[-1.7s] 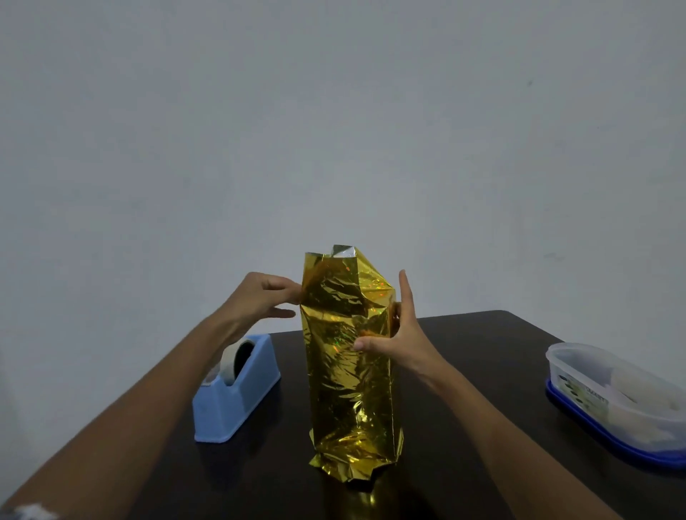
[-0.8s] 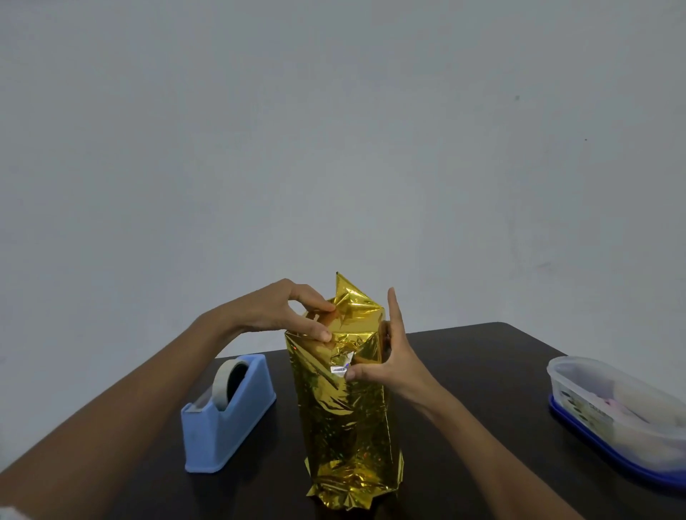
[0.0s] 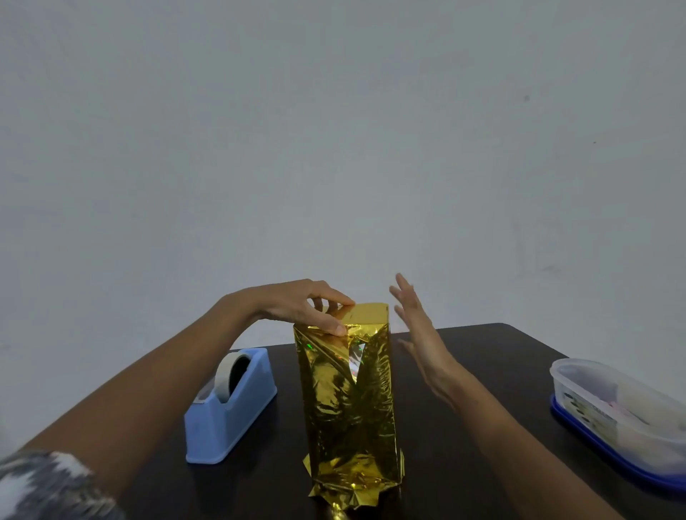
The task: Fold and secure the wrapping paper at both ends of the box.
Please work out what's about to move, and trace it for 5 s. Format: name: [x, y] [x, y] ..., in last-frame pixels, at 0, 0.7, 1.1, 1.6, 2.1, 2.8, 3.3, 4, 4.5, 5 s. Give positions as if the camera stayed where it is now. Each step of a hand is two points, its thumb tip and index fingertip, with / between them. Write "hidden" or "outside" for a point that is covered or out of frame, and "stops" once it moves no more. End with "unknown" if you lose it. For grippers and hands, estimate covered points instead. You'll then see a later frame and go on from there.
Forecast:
piece of clear tape: hidden hidden hidden hidden hidden [209, 378] hidden hidden [333, 298] [349, 293]
left hand: [347, 326]/[358, 302] [340, 335]/[344, 283] [339, 335]/[341, 277] [308, 283]/[297, 262] [219, 384]/[204, 399] [207, 384]/[205, 386] [195, 406]/[197, 409] [193, 415]/[192, 437] [336, 300]/[341, 297] [346, 294]/[348, 292]
right hand: [402, 283]/[392, 269] [341, 325]/[337, 304] [339, 325]/[344, 296] [346, 327]/[347, 304] [341, 326]/[343, 300] [340, 325]/[346, 302] [342, 328]/[351, 314] [344, 331]/[346, 313] [335, 330]/[342, 295] [329, 333]/[334, 301]

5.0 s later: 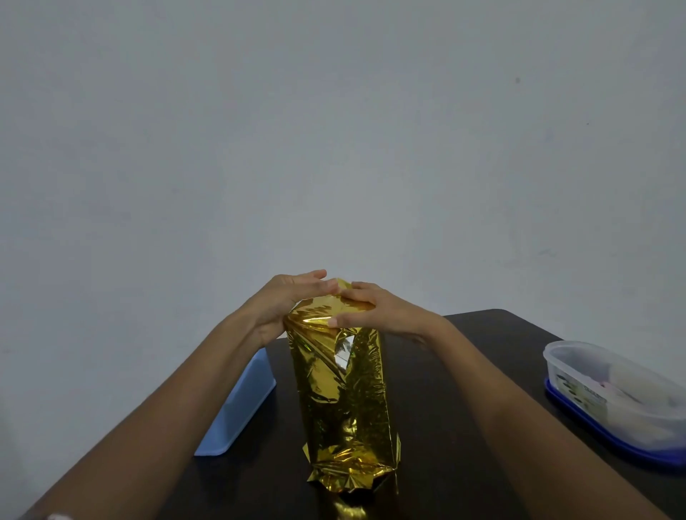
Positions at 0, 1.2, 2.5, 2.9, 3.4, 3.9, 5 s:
blue tape dispenser: [241, 405] [241, 405] [241, 405] [241, 405] [241, 402] [231, 424] [231, 424]
piece of clear tape: [340, 284] [347, 298] hidden hidden hidden hidden hidden
left hand: [336, 286]/[340, 283] [342, 304]/[346, 301] [358, 287]/[335, 306] [226, 346]/[179, 332] [260, 418]/[218, 402] [257, 329]/[224, 311] [327, 280]/[329, 277]
right hand: [319, 325]/[326, 294] [314, 326]/[316, 297] [325, 321]/[346, 257] [342, 365]/[383, 291] [336, 373]/[381, 293] [339, 372]/[380, 292] [340, 291]/[343, 287]

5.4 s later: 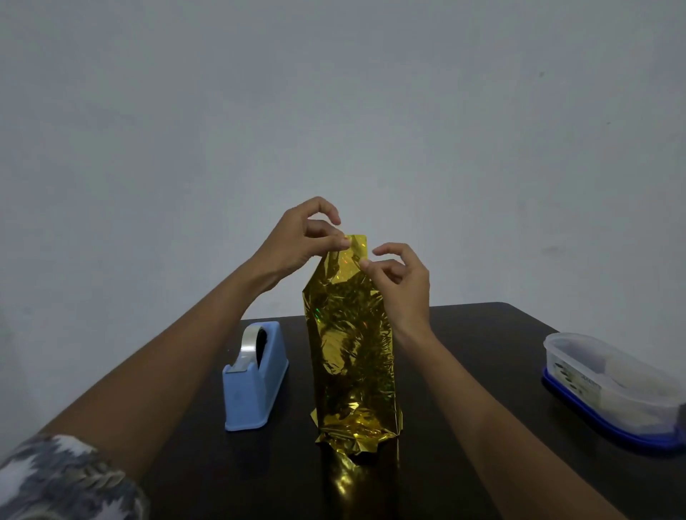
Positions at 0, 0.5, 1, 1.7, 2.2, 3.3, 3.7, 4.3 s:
left hand: [349, 240]/[341, 227] [349, 256]/[359, 245] [349, 258]/[356, 254] [345, 245]/[348, 243] [349, 231]/[348, 240] [346, 253]/[352, 258] [350, 265]/[354, 269] [354, 273]/[329, 270]
right hand: [361, 258]/[371, 252] [361, 259]/[358, 252] [349, 259]/[351, 262] [354, 261]/[356, 260] [354, 260]/[357, 252] [356, 297]/[394, 246] [357, 297]/[397, 244] [359, 287]/[391, 248]

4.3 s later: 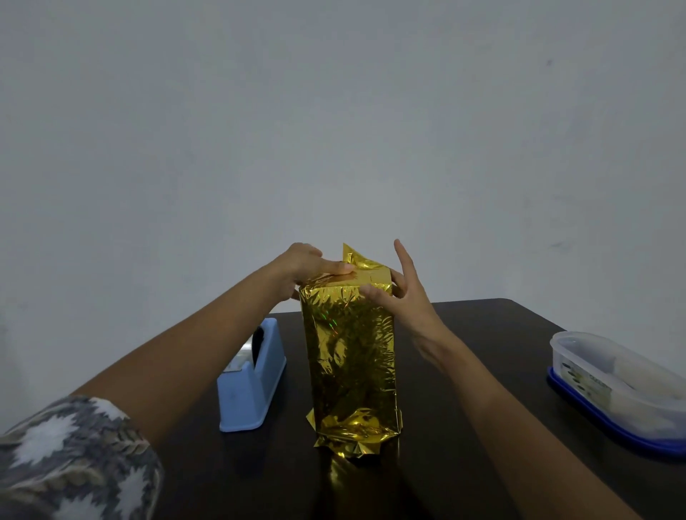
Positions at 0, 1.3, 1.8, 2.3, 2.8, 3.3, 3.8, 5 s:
piece of clear tape: hidden hidden hidden hidden hidden hidden [228, 412] [339, 264]
left hand: [354, 269]/[328, 265] [338, 251]/[333, 274] [250, 360]/[234, 363] [249, 360]/[246, 367] [241, 344]/[242, 347] [231, 373]/[226, 371] [238, 386]/[227, 402] [345, 264]/[335, 272]
right hand: [360, 283]/[393, 242] [344, 273]/[382, 263] [348, 272]/[392, 260] [348, 272]/[393, 258] [348, 270]/[391, 261] [349, 269]/[394, 259] [346, 268]/[386, 258] [349, 272]/[396, 257]

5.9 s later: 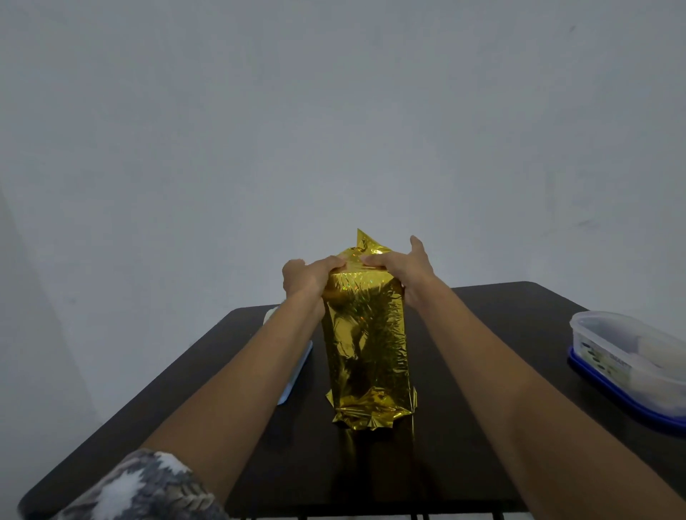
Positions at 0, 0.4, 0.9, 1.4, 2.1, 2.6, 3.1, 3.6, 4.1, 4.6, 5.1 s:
piece of clear tape: hidden hidden hidden hidden hidden hidden hidden hidden hidden [291, 260] [372, 250]
left hand: [350, 255]/[314, 261] [350, 244]/[333, 264] [313, 239]/[314, 266] [263, 341]/[254, 355] [265, 343]/[256, 352] [271, 344]/[264, 351] [273, 340]/[262, 350] [257, 349]/[256, 352] [262, 359]/[259, 370] [298, 266]/[295, 263] [373, 244]/[362, 244]
right hand: [354, 259]/[407, 237] [354, 260]/[406, 238] [397, 229]/[410, 244] [301, 267]/[310, 256] [351, 269]/[401, 231] [290, 329]/[305, 295] [259, 359]/[272, 347] [262, 358]/[279, 342] [267, 364]/[277, 344] [366, 253]/[421, 206] [358, 291]/[407, 236]

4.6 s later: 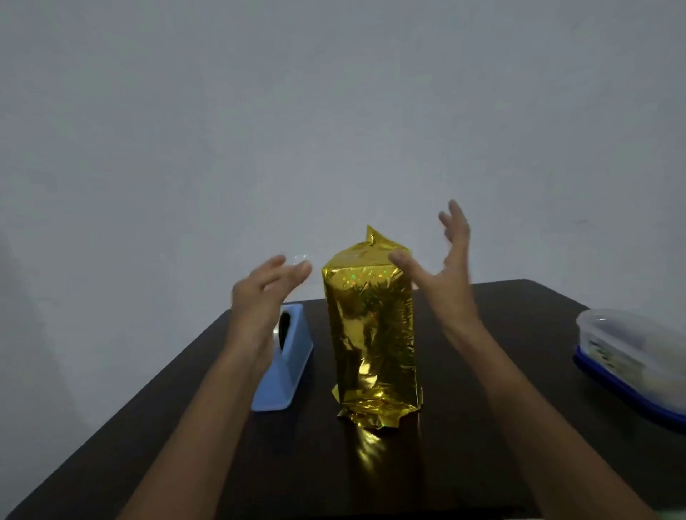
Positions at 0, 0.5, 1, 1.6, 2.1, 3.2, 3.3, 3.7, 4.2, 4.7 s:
box wrapped in gold foil paper: [372, 332] [375, 336] [376, 335] [376, 336] [375, 335] [398, 325] [402, 328] stops
piece of clear tape: [301, 258] [382, 247] [385, 253] hidden hidden hidden hidden hidden hidden hidden
left hand: [310, 264]/[305, 261] [384, 241]/[370, 241] [390, 248]/[381, 252] [389, 253]/[358, 226] [396, 239]/[354, 241] [397, 278]/[342, 241] [409, 284]/[356, 218] [392, 247]/[367, 202] [421, 221]/[407, 203] [408, 248]/[413, 209]
right hand: [383, 250]/[439, 201] [371, 290]/[419, 233] [374, 287]/[419, 233] [371, 285]/[423, 232] [368, 285]/[424, 227] [387, 286]/[418, 240] [394, 292]/[424, 246] [406, 305]/[429, 255] stops

